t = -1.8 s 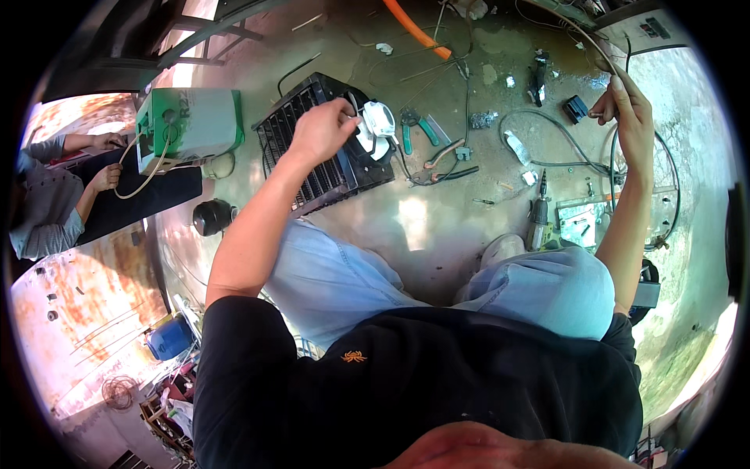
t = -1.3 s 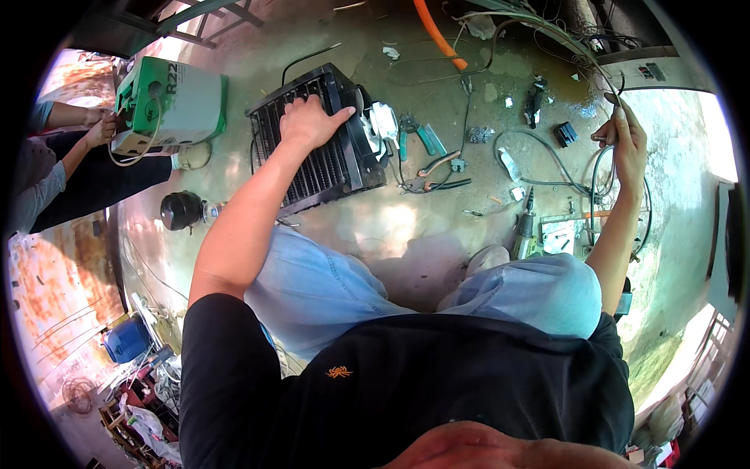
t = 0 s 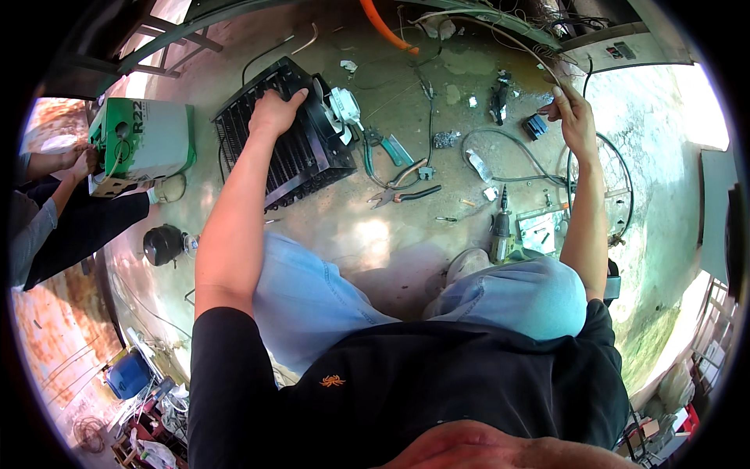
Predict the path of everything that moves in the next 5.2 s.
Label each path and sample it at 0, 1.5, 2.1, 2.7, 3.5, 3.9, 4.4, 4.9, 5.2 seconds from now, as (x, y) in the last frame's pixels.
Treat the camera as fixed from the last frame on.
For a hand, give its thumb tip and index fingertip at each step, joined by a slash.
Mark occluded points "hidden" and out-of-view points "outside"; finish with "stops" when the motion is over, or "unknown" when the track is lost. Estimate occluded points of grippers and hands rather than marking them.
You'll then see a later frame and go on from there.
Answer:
long curved copper tube: (504, 34) (497, 51) (504, 39) (498, 29) (494, 14) stops
short bent copper tube: (308, 42) (341, 25) (333, 25) (306, 42) (299, 33) (297, 32) stops
left hand: (304, 93)/(276, 99) (323, 34)/(321, 38) (325, 23)/(318, 20) (294, 48)/(285, 37) stops
right hand: (556, 90)/(548, 78) (534, 101)/(524, 101) (550, 93)/(541, 85) (547, 78)/(536, 79) (548, 72)/(536, 79) (546, 71)/(534, 78) stops

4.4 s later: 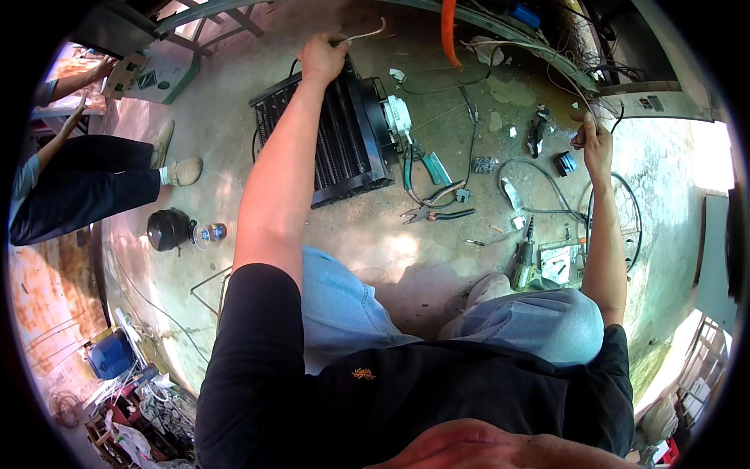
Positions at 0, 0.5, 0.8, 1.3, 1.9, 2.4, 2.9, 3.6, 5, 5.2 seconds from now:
left hand: (351, 42)/(342, 39) (350, 42)/(342, 39) (350, 42)/(343, 38) (361, 41)/(345, 43) (362, 41)/(357, 36) (358, 40)/(354, 34) (344, 42)/(333, 34) (336, 44)/(329, 43) stops
right hand: (587, 114)/(573, 119) (588, 114)/(573, 119) (587, 112)/(573, 118) (588, 112)/(573, 118) (580, 111)/(574, 113) (581, 116)/(588, 103) (631, 116)/(630, 109) (391, 21)/(385, 33) (386, 21)/(377, 35) (384, 21)/(375, 34)

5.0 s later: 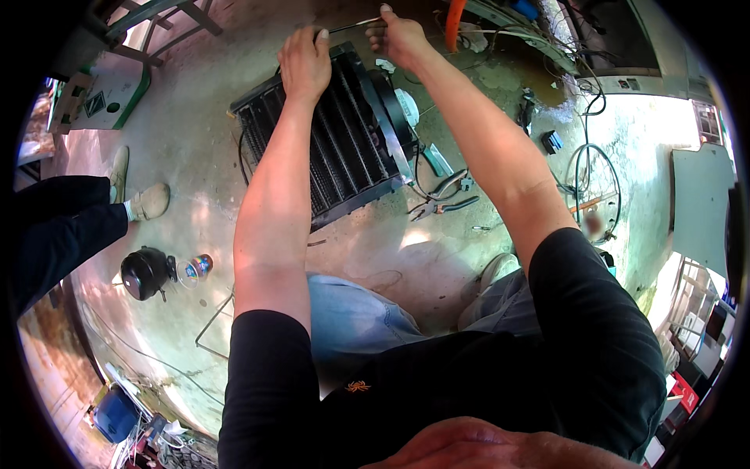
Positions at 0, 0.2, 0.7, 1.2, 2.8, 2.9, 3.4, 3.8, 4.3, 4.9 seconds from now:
short bent copper tube: (371, 20) (373, 19) (370, 20) (371, 20) (400, 15) (390, 16) (369, 23) (371, 25) (400, 27) (412, 20)
left hand: (325, 32)/(321, 32) (324, 32)/(320, 32) (325, 34)/(318, 37) (324, 34)/(318, 33) (334, 34)/(311, 19) (361, 36)/(348, 24) (559, 143)/(571, 148) (551, 154)/(558, 163) (576, 158)/(583, 168) (588, 183)/(592, 169)
right hand: (382, 8)/(371, 23) (380, 7)/(369, 22) (375, 9)/(365, 22) (380, 7)/(367, 22) (408, 5)/(399, 16) (398, 6)/(392, 16) (364, 11)/(367, 20) (372, 10)/(374, 18) (404, 5)/(401, 13) (417, 4)/(417, 14)

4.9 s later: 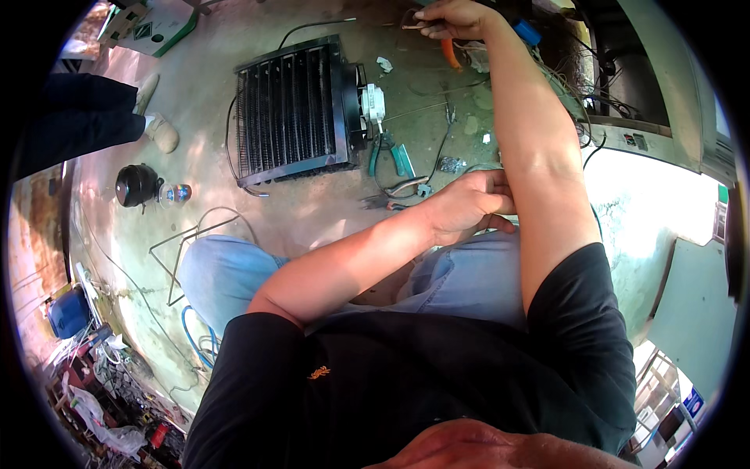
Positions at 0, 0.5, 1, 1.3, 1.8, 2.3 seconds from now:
short bent copper tube: (410, 26) (413, 26) (410, 26) (400, 29) (383, 41) (378, 41)
left hand: (520, 203)/(533, 193) (520, 203)/(519, 212) (515, 209)/(512, 225) (522, 207)/(521, 218) (463, 129)/(448, 145) (340, 34)/(331, 13)
right hand: (418, 12)/(416, 21) (418, 12)/(415, 21) (415, 12)/(413, 21) (409, 16)/(408, 23) (385, 25)/(387, 31) (381, 30)/(379, 31)

